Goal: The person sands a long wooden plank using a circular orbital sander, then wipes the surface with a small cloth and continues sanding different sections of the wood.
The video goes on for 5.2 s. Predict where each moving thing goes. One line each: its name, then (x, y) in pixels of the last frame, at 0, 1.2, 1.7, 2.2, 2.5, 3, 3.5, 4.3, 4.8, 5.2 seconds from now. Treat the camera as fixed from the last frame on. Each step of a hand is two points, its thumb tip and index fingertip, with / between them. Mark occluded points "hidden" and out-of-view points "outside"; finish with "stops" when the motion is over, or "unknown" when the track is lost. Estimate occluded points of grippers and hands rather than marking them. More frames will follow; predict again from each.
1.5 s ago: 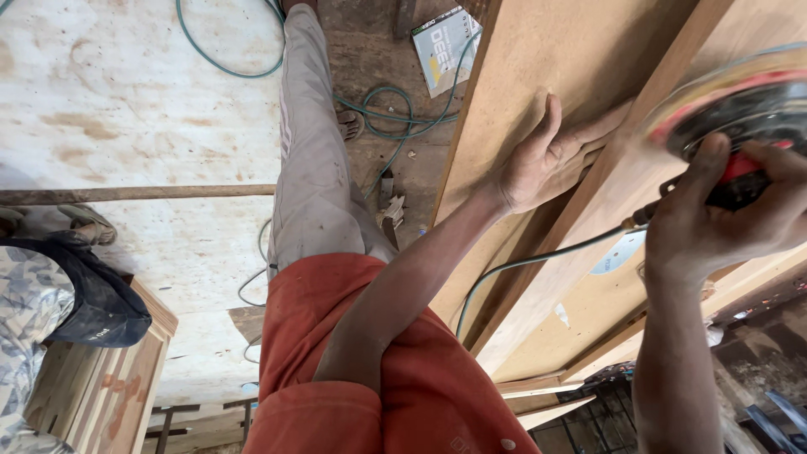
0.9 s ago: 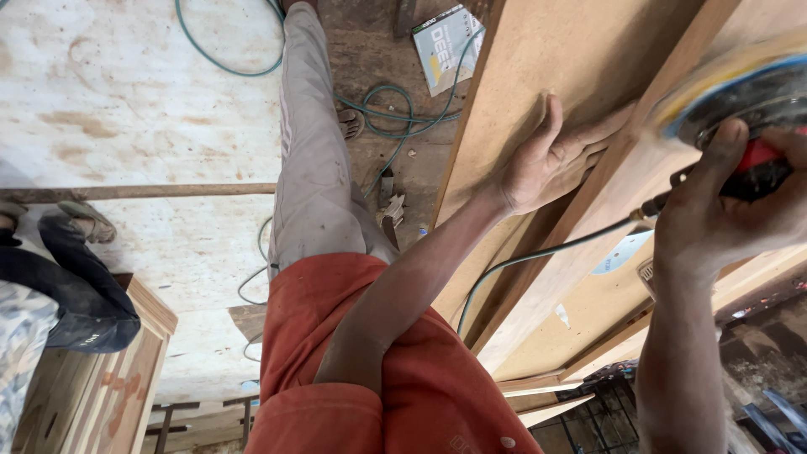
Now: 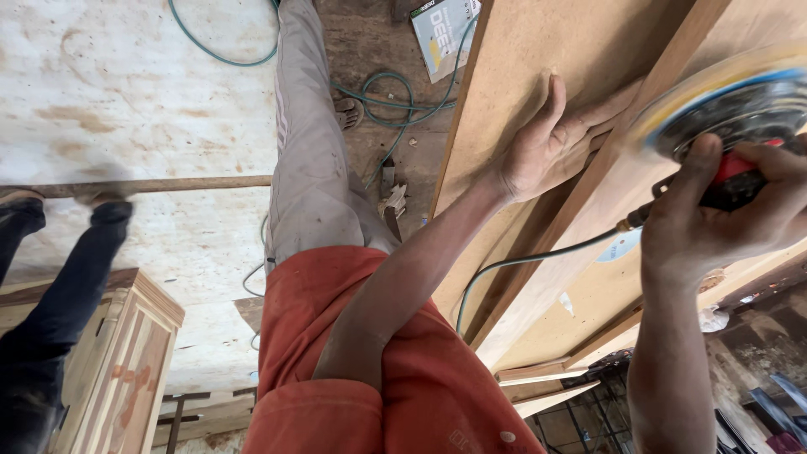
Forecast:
black and red orbital sander: (731, 132) (658, 167) outside (622, 259) (725, 164) hidden hidden hidden hidden hidden
left hand: (551, 82)/(637, 96) (546, 84)/(630, 104) (559, 77)/(637, 107) outside unknown
right hand: (714, 136)/(737, 155) (643, 187)/(681, 187) outside (602, 265)/(635, 260) (709, 177)/(751, 173) unknown

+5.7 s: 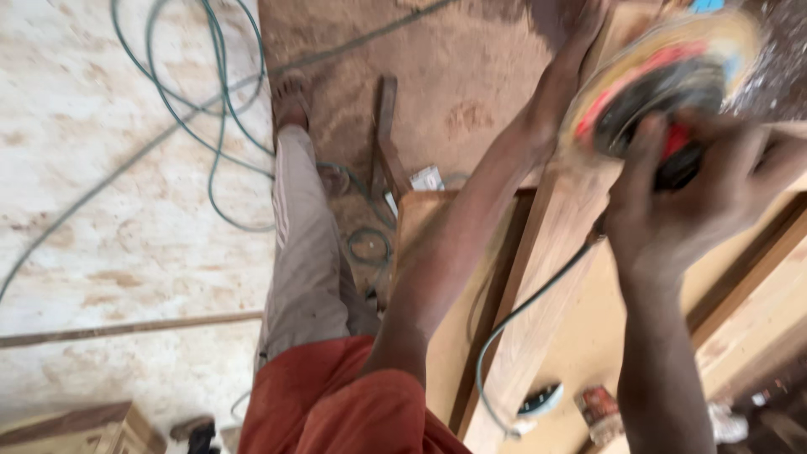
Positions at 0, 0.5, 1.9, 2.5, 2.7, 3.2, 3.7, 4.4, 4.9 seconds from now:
black and red orbital sander: (658, 107) (666, 118) (643, 116) (600, 245) (593, 246) (671, 96) (664, 116) (584, 239) (662, 65)
left hand: (591, 15)/(671, 36) (600, 19)/(662, 31) (602, 18)/(688, 34) (596, 22)/(663, 42) (595, 22)/(644, 42) (586, 15)/(681, 36) (596, 17)/(680, 47) (586, 17)/(642, 34) (579, 23)/(659, 45)
right hand: (665, 148)/(683, 144) (671, 151)/(688, 140) (650, 159)/(669, 149) (608, 258)/(630, 259) (595, 256)/(620, 257) (674, 143)/(698, 133) (662, 164)/(685, 157) (578, 254)/(602, 251) (688, 92)/(722, 88)

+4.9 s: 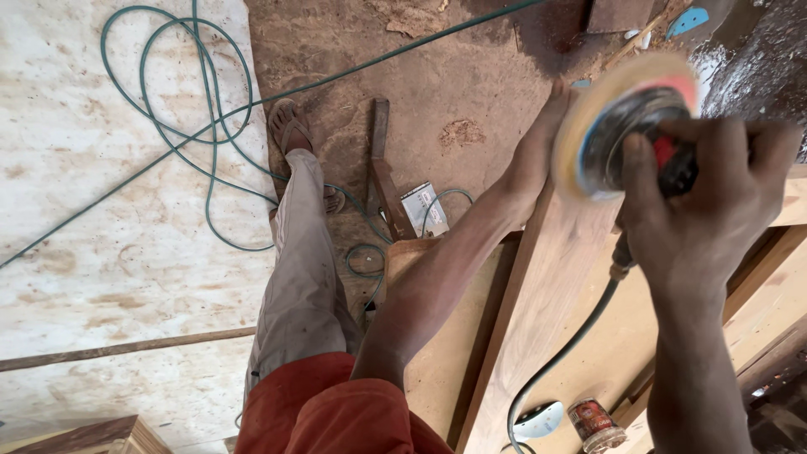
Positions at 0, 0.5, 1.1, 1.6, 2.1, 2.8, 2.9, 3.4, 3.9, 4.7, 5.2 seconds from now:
black and red orbital sander: (630, 134) (619, 166) (643, 117) (659, 85) (710, 43) (710, 35) (701, 41) (665, 99) (589, 247) (653, 177) (616, 171)
left hand: (554, 92)/(631, 106) (558, 88)/(640, 111) (559, 95)/(625, 111) (561, 97)/(614, 97) (562, 101)/(613, 98) (562, 104)/(598, 99) (563, 100)/(593, 96) (557, 96)/(608, 95) (550, 96)/(601, 100) (555, 99)/(618, 112) (550, 93)/(640, 122)
right hand: (655, 161)/(685, 159) (627, 184)/(654, 185) (652, 133)/(691, 143) (695, 98)/(719, 97) (749, 66)/(755, 46) (723, 74)/(743, 56) (732, 73)/(750, 62) (687, 118)/(719, 123) (584, 255)/(613, 254) (639, 215)/(657, 217) (615, 214)/(637, 210)

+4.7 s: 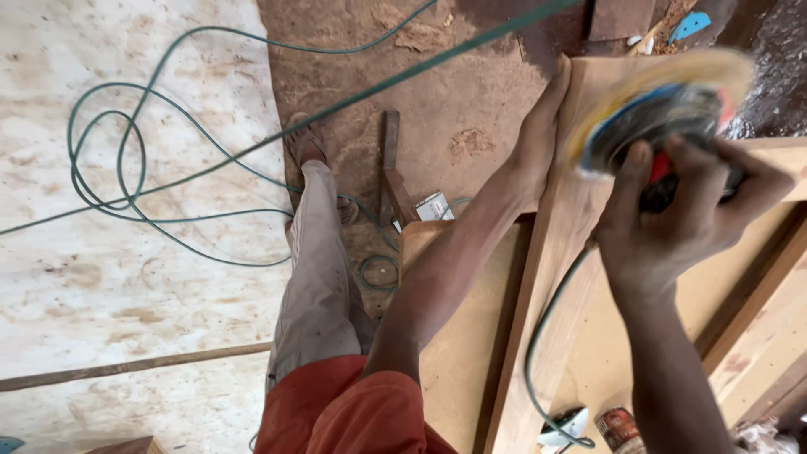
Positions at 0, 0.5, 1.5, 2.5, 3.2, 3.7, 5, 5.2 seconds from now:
black and red orbital sander: (658, 129) (621, 130) (699, 14) (602, 210) (608, 172) (578, 395) (563, 306) (552, 308)
left hand: (557, 72)/(619, 85) (551, 68)/(641, 88) (558, 80)/(600, 74) (554, 77)/(598, 80) (541, 76)/(593, 92) (608, 417)/(609, 385) (612, 360)/(615, 340) (597, 351)/(603, 331)
right hand: (648, 168)/(666, 168) (624, 172)/(646, 167) (650, 130)/(682, 130) (605, 228)/(631, 221) (602, 195)/(631, 182) (515, 407)/(591, 416) (520, 367)/(549, 342) (515, 367)/(541, 335)

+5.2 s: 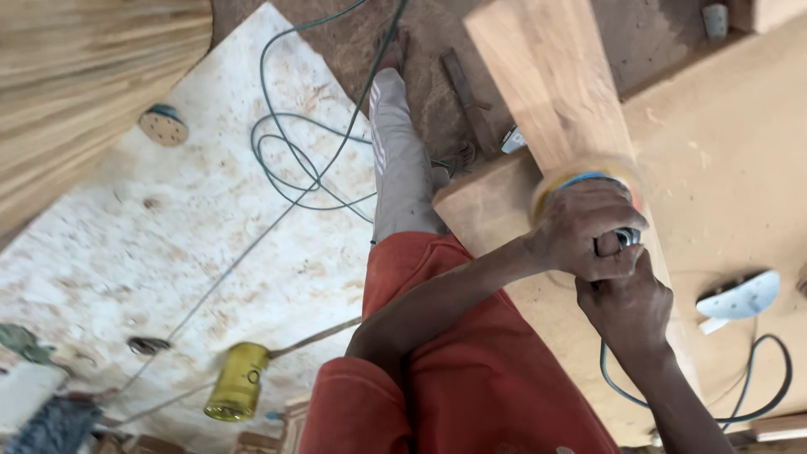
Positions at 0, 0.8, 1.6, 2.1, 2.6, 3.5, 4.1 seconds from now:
black and red orbital sander: (595, 212) (615, 187) (678, 193) (721, 168) (651, 183) (533, 292) (538, 288)
long wooden plank: (637, 271) (637, 271) (639, 246) (653, 244) (639, 237) (589, 296) (567, 291)
left hand: (634, 244)/(637, 224) (675, 214)/(672, 151) outside outside outside (614, 65)/(627, 2) (638, 253)/(615, 209)
right hand: (585, 269)/(602, 236) (580, 231)/(637, 190) (644, 232)/(746, 220) (691, 204)/outside (608, 216)/(689, 201) (535, 328)/(576, 312) (632, 273)/(665, 278)

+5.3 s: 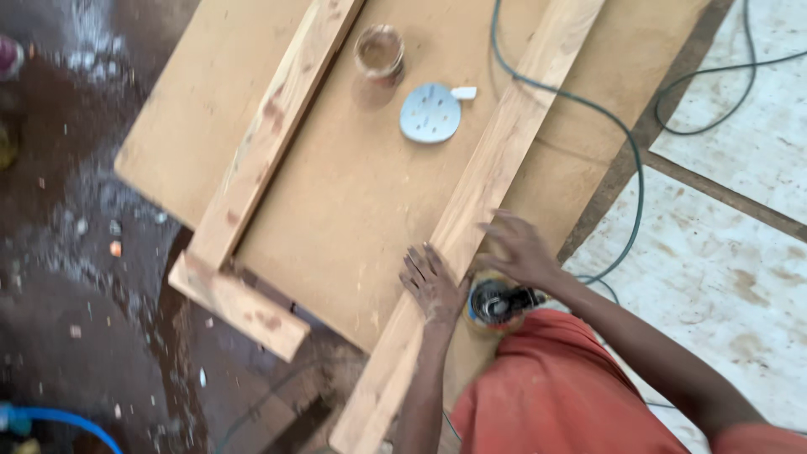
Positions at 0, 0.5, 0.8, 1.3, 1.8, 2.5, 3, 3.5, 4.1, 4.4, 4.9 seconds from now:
long wooden plank: (498, 158) (570, 27) (565, 52) (526, 32) (482, 32) (463, 0) (507, 58) (542, 38) (556, 50) (550, 44) (553, 40)
white-handled chisel: hidden hidden hidden hidden (647, 57) (606, 23) (604, 16) (594, 21) (600, 23) (596, 17) (595, 20)
left hand: (474, 271)/(423, 244) (531, 163)/(489, 131) (553, 131)/(507, 95) (543, 129)/(498, 86) (526, 143)/(495, 85) (528, 139)/(488, 92) (528, 131)/(496, 84) (541, 119)/(508, 71) (549, 124)/(506, 86) (542, 119)/(502, 77) (541, 117)/(501, 68)
right hand: (485, 259)/(484, 223) outside unknown

